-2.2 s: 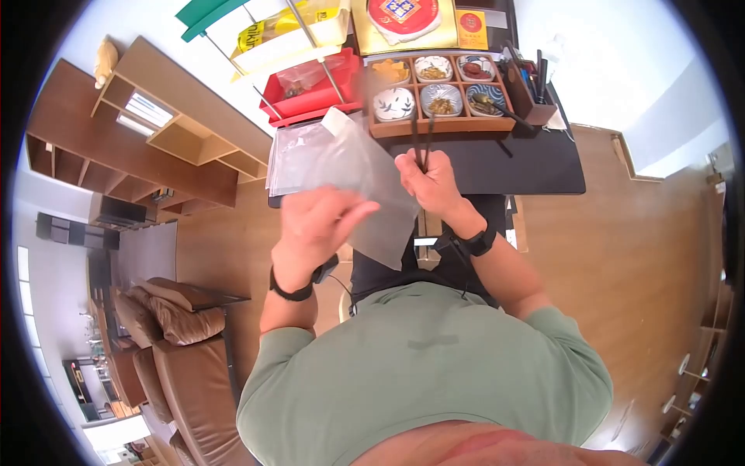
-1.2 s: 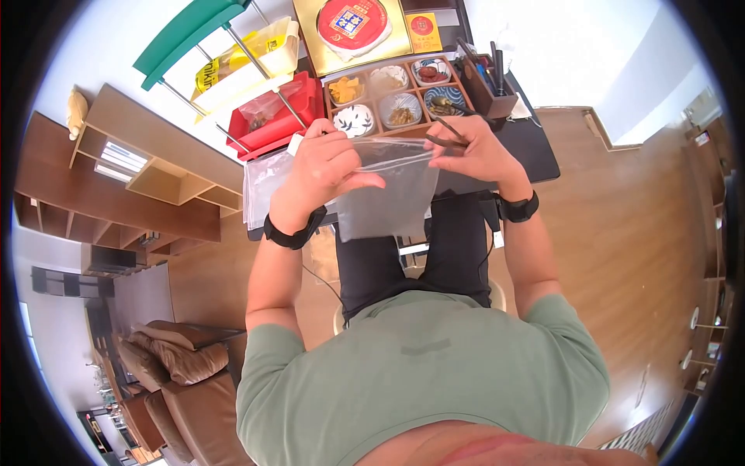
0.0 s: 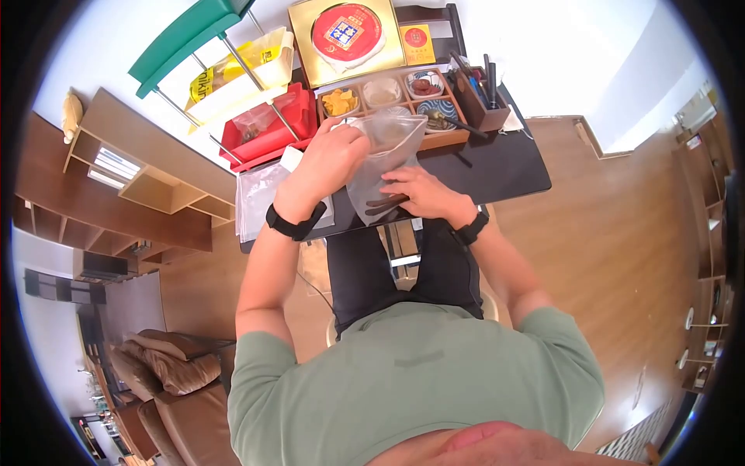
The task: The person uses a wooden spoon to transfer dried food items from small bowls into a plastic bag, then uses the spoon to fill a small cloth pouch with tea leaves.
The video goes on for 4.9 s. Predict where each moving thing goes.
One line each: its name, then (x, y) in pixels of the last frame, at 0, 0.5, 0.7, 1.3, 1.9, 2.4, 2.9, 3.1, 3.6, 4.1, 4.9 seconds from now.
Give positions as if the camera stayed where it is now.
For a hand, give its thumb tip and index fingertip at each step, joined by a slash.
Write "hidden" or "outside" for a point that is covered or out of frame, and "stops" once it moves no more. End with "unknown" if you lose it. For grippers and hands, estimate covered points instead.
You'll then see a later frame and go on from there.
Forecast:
clear plastic zip bag: (384, 161) (386, 170) (385, 173) (383, 176) (392, 169) (384, 168) (386, 179) (385, 177) (385, 183) (386, 170) (391, 169)
dark wooden tongs: (388, 204) (385, 211) (383, 215) (382, 214) (379, 218) (383, 216) (387, 215) (389, 213) (391, 211) (393, 206) (446, 155)
left hand: (359, 157)/(359, 151) (384, 165)/(380, 145) (398, 159)/(389, 150) (401, 164)/(388, 165) (403, 155)/(395, 157) (389, 171)/(403, 146) (383, 169)/(390, 166) (380, 175)/(388, 171) (383, 180)/(410, 165) (360, 164)/(366, 143) (347, 157)/(349, 152)
right hand: (406, 201)/(386, 190) (405, 208)/(384, 194) (405, 213)/(385, 197) (407, 210)/(389, 191) (401, 212)/(379, 195) (401, 209)/(380, 197) (401, 209)/(383, 200) (403, 207)/(385, 199) (403, 205)/(387, 197) (409, 202)/(391, 196) (431, 158)/(436, 144)

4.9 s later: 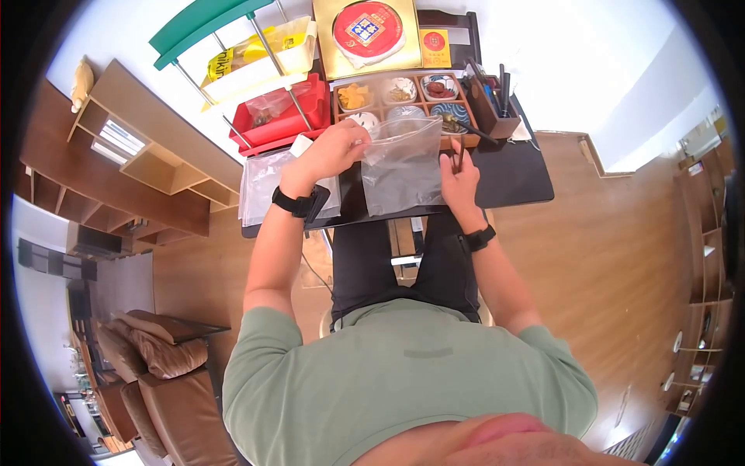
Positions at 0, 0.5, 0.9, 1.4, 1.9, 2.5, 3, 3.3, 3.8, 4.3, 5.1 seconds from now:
clear plastic zip bag: (403, 165) (401, 166) (410, 169) (402, 168) (404, 166) (397, 165) (390, 169) (386, 174) (386, 172) (385, 169) (381, 165)
dark wooden tongs: (458, 157) (447, 147) (451, 143) (450, 141) (457, 139) (440, 138) (416, 147) (408, 146) (414, 144) (405, 67) (409, 76)
left hand: (362, 149)/(364, 144) (364, 146)/(367, 145) (369, 153)/(376, 147) (366, 147)/(369, 143) (363, 147)/(367, 142) (374, 143)/(382, 139) (371, 148)/(377, 142) (368, 152)/(372, 148) (362, 147)/(366, 147) (359, 147)/(362, 146) (357, 145)/(360, 143)
right hand: (443, 158)/(448, 146) (433, 149)/(433, 149) (436, 153)/(436, 151) (437, 145)/(436, 145) (439, 145)/(438, 145) (427, 145)/(427, 146) (415, 161)/(420, 157) (410, 163)/(412, 154) (418, 162)/(417, 150) (421, 76)/(422, 73) (403, 77)/(411, 76)

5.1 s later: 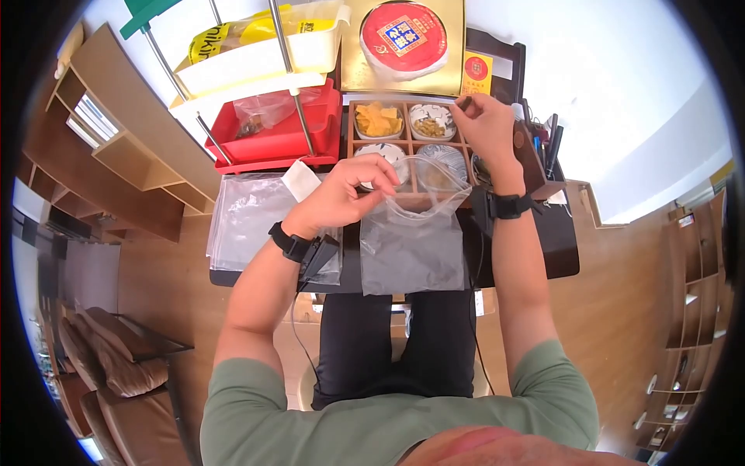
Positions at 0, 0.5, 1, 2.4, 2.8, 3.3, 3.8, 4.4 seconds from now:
dark wooden tongs: (461, 108) (457, 114) (461, 115) (478, 106) (462, 154) (455, 115) stops
right hand: (453, 108)/(463, 109) (456, 109)/(462, 108) (458, 107)/(469, 108) (483, 99)/(490, 108) (466, 133)/(466, 139) (455, 111)/(457, 108) stops

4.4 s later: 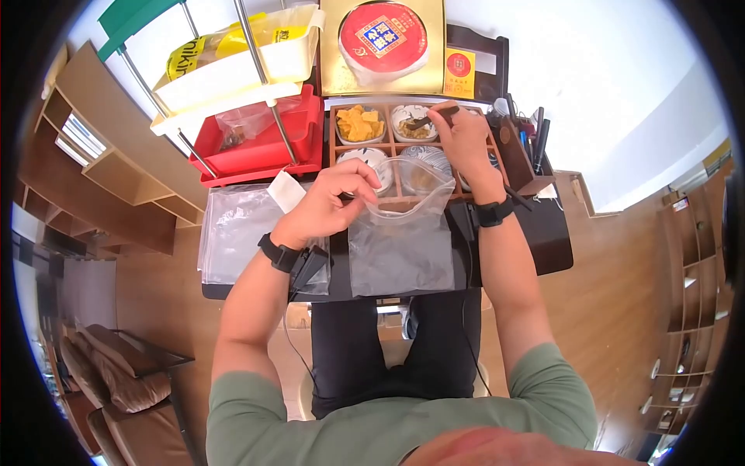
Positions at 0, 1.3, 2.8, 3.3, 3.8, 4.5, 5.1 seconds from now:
dark wooden tongs: (433, 118) (451, 116) (450, 108) (453, 128) (438, 119) (432, 122) (451, 142)
right hand: (431, 113)/(435, 109) (461, 109)/(451, 111) (458, 99)/(458, 97) (471, 107)/(462, 109) (437, 113)/(443, 112) (429, 116)/(430, 109) (462, 125)/(458, 117)

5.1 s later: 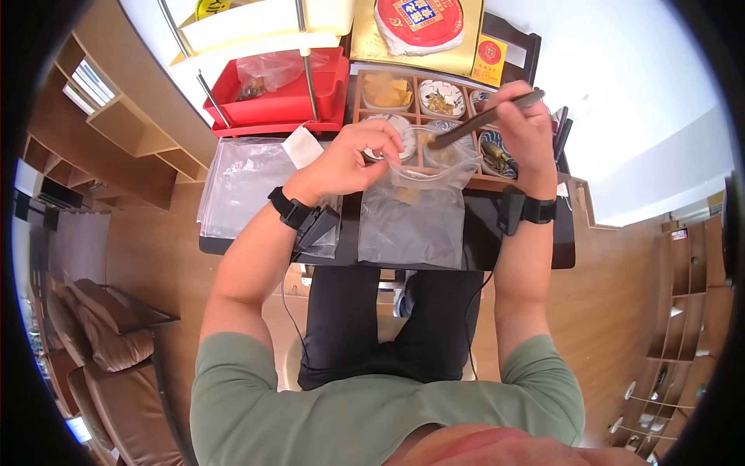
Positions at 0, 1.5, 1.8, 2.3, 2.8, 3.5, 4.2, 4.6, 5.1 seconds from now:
dark wooden tongs: (484, 119) (454, 101) (457, 102) (460, 101) (492, 93) (504, 97) (473, 102) (472, 103) (476, 98)
right hand: (498, 105)/(494, 96) (452, 100)/(457, 95) (457, 100)/(463, 96) (461, 100)/(465, 98) (501, 91)/(498, 89) (489, 88)/(490, 95) (474, 100)/(478, 98) (469, 99)/(474, 96) (478, 94)/(479, 94)

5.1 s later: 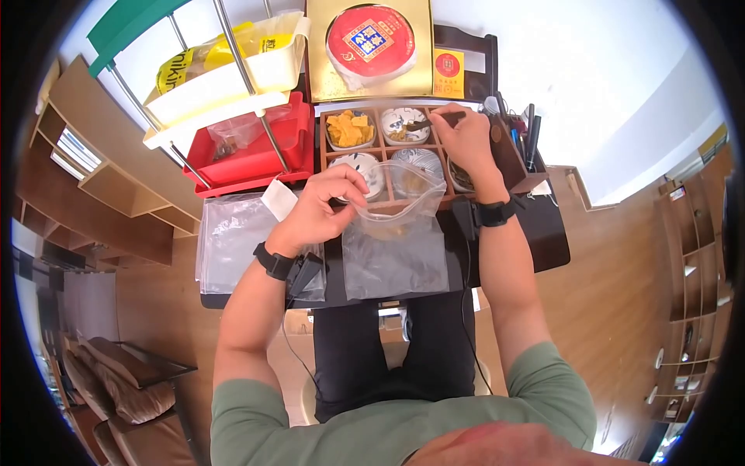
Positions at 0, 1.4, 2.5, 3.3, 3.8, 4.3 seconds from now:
dark wooden tongs: (434, 120) (433, 121) (419, 127) (448, 121) (435, 118) (418, 127)
right hand: (435, 116)/(437, 115) (431, 113)/(436, 118) (416, 125)/(419, 119) (456, 113)/(449, 112) (438, 117)/(433, 118) (413, 125)/(416, 121)

